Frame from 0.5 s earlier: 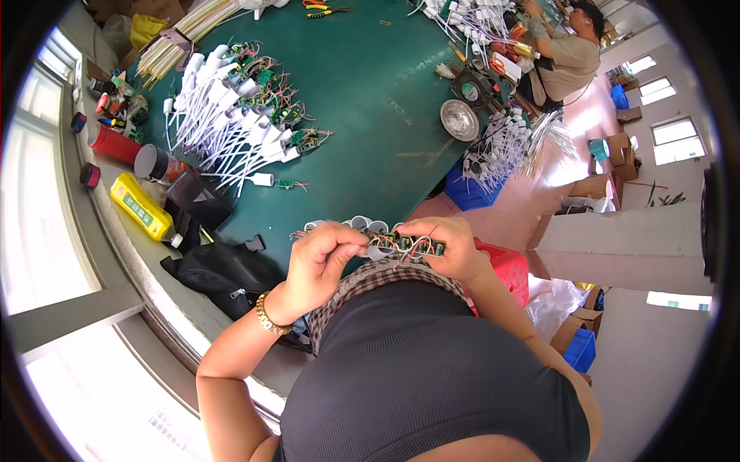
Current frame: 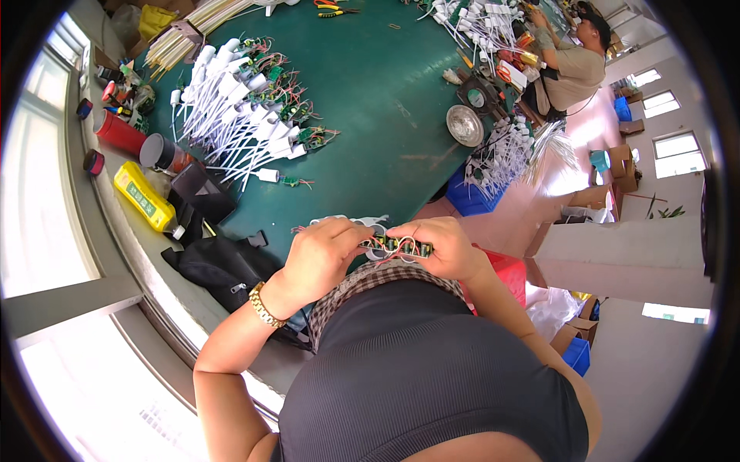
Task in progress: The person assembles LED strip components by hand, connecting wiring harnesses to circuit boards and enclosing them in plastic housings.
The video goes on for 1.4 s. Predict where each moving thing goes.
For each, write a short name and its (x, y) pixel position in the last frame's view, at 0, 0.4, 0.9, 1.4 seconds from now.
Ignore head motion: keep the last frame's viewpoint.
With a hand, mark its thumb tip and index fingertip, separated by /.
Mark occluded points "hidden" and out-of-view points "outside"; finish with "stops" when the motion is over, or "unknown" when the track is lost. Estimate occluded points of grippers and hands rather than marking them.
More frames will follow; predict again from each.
left hand: (363, 255)/(371, 234) (348, 258)/(348, 253) (376, 256)/(371, 247) (365, 247)/(358, 204)
right hand: (405, 251)/(393, 232) (410, 259)/(396, 244) (380, 256)/(384, 239) (385, 252)/(390, 234)

